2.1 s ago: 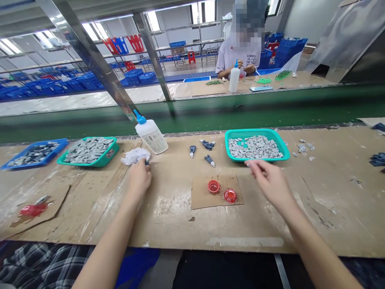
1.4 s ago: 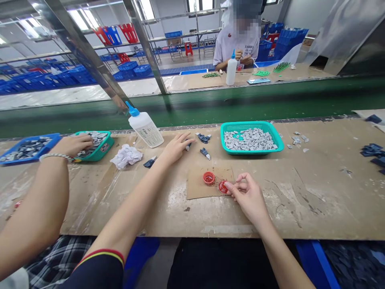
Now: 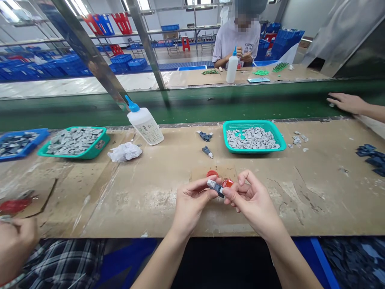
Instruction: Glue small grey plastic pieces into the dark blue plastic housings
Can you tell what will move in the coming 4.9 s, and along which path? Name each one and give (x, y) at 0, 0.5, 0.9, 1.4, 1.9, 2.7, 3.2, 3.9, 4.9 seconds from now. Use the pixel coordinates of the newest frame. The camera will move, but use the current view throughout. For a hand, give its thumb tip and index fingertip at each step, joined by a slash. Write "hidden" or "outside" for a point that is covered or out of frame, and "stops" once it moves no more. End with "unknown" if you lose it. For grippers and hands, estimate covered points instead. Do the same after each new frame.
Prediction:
dark blue plastic housing: (217, 188) (214, 182) (160, 162) (147, 158) (147, 158) (147, 158) (147, 158) (147, 158) hidden
dark blue plastic housing: (203, 135) (203, 135) (203, 135) (203, 135) (192, 133) (188, 175) (194, 180) (222, 188) (192, 169)
left hand: (220, 190)/(216, 177) (224, 197)/(219, 172) (164, 167)/(164, 159) (187, 140)/(187, 135) (202, 135)/(194, 135) (188, 179)/(185, 168) (194, 184)/(189, 174) (222, 191)/(216, 183) (195, 175)/(193, 157)
right hand: (223, 187)/(240, 188) (220, 185)/(228, 187) (245, 135)/(244, 133) (235, 138)/(237, 134) (251, 134)/(247, 139) (236, 183)/(236, 186) (230, 183)/(233, 187) (235, 188)/(242, 182) (235, 148)/(233, 146)

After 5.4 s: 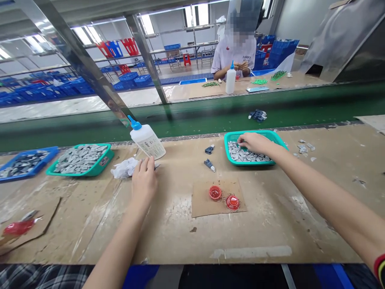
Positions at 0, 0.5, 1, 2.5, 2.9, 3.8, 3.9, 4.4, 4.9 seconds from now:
white glue bottle with blue nozzle: (147, 140) (147, 140) (147, 140) (147, 140) (147, 140) (147, 140) (147, 140) (138, 141) (169, 143)
dark blue plastic housing: (209, 165) (210, 165) (197, 185) (231, 211) (187, 193) (140, 193) (139, 191) (144, 187) (144, 187)
bunch of dark blue housings: (257, 116) (257, 116) (257, 116) (257, 116) (257, 116) (201, 129) (204, 130) (200, 154) (205, 149)
small grey plastic piece: hidden (240, 197) (236, 203) (235, 220) hidden hidden hidden hidden hidden
left hand: (157, 169)/(159, 158) (210, 167)/(214, 166) (199, 190)/(197, 183) (238, 225)/(237, 202) (186, 194)/(189, 186) (138, 196)/(134, 187) (138, 196)/(130, 185) (157, 146)/(121, 138) (170, 154)/(163, 135)
right hand: (242, 143)/(239, 144) (241, 195)/(243, 195) (238, 200)/(251, 202) (234, 219)/(243, 221) (231, 150)/(236, 153) (195, 131)/(200, 126) (200, 131)/(203, 126) (195, 146)/(195, 139) (274, 195)/(268, 181)

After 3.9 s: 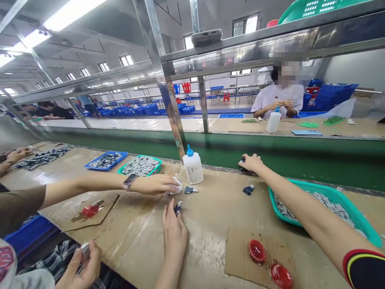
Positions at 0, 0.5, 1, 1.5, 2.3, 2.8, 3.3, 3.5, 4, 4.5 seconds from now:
white glue bottle with blue nozzle: (192, 167) (191, 163) (216, 170) (237, 205) (246, 205) (242, 197) (195, 163) (199, 165) stops
bunch of dark blue housings: (245, 163) (243, 190) (248, 185) stops
dark blue plastic housing: hidden hidden hidden hidden hidden hidden hidden hidden (230, 196) (215, 224)
small grey plastic piece: hidden hidden hidden hidden hidden hidden hidden (308, 200) (320, 277) (298, 272)
left hand: (180, 214)/(176, 200) (205, 170)/(182, 158) (216, 182)/(214, 163) (237, 212)/(261, 209) (252, 214)/(275, 218) (241, 209)/(247, 186) (207, 167)/(189, 153) (213, 174)/(196, 159) (229, 199)/(233, 189) (213, 227)/(213, 215)
right hand: (241, 163)/(244, 158) (241, 180)/(239, 172) outside/(348, 261) outside outside (322, 199)/(315, 196) unknown

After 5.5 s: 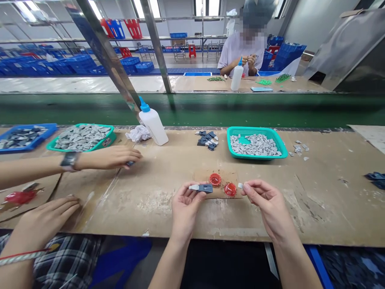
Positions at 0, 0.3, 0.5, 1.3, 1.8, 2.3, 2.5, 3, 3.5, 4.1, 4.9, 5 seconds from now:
dark blue plastic housing: (203, 188) (215, 191) (213, 193) (211, 180) (157, 165) (154, 154) (156, 155) (160, 156) stops
dark blue plastic housing: hidden hidden hidden hidden hidden hidden hidden (197, 145) (191, 174) (212, 187) (225, 202) (223, 202)
small grey plastic piece: (240, 185) (226, 192) (222, 194) hidden hidden hidden hidden hidden hidden hidden hidden hidden
left hand: (205, 192)/(198, 186) (218, 197)/(212, 189) (217, 198)/(213, 190) (212, 188)/(205, 169) (159, 169)/(157, 162) (161, 158)/(155, 149) (178, 149)/(179, 138) (199, 148)/(201, 144) (191, 176)/(190, 169) (213, 190)/(210, 184) (221, 204)/(229, 194) (220, 205)/(229, 196)
right hand: (242, 187)/(242, 187) (228, 191)/(229, 193) (225, 193)/(225, 194) (222, 177)/(218, 182) (241, 142)/(236, 139) (238, 138)/(237, 141) (247, 136)/(243, 138) (242, 187)/(241, 187) (237, 187)/(238, 188) (240, 188)/(241, 189) (228, 199)/(225, 200) (225, 199)/(223, 200)

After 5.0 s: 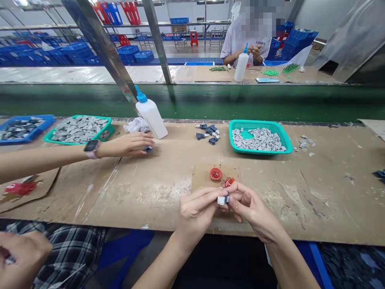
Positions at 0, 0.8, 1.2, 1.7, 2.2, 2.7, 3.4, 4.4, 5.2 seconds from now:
dark blue plastic housing: (223, 199) (215, 191) (207, 184) (189, 184) (179, 181) (158, 139) (158, 144) (158, 144) hidden
dark blue plastic housing: (201, 136) (201, 136) (201, 136) (201, 136) (201, 136) (201, 136) (191, 151) (198, 184) (217, 188)
small grey plastic piece: hidden hidden hidden hidden hidden (270, 167) (251, 181) (236, 182) (232, 192)
left hand: (219, 201)/(230, 193) (220, 200)/(219, 179) (208, 183)/(214, 170) (191, 180)/(196, 174) (180, 182)/(180, 170) (167, 147)/(170, 136) (187, 150)/(194, 146) (198, 184)/(199, 176) (219, 191)/(214, 181)
right hand: (225, 196)/(222, 196) (219, 196)/(221, 196) (248, 191)/(234, 189) (258, 148)/(257, 147) (253, 143)/(257, 143) (272, 167)/(269, 168) (255, 180)/(247, 180) (237, 182)/(238, 186) (236, 190)/(237, 197)

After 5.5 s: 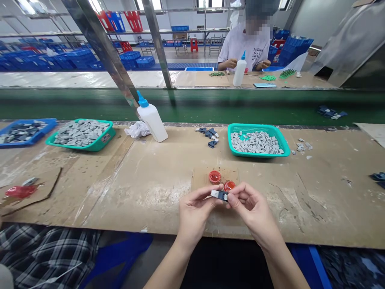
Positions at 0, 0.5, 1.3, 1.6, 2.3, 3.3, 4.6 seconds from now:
dark blue plastic housing: (220, 195) (214, 177) (160, 148) stops
dark blue plastic housing: (212, 144) (212, 144) (212, 144) (207, 139) (196, 164) (216, 186) (162, 158)
small grey plastic piece: hidden hidden hidden (249, 181) (235, 185) (233, 189) hidden
left hand: (223, 198)/(221, 188) (217, 186)/(210, 164) (213, 145)/(210, 137) (214, 143)/(210, 137) (194, 162)/(199, 160) (217, 188)/(217, 181) (161, 171)/(164, 147)
right hand: (228, 194)/(230, 198) (235, 165)/(226, 173) (251, 143)/(246, 145) (249, 182)/(247, 182) (237, 184)/(237, 187) (237, 188)/(237, 192) (241, 131)/(243, 133)

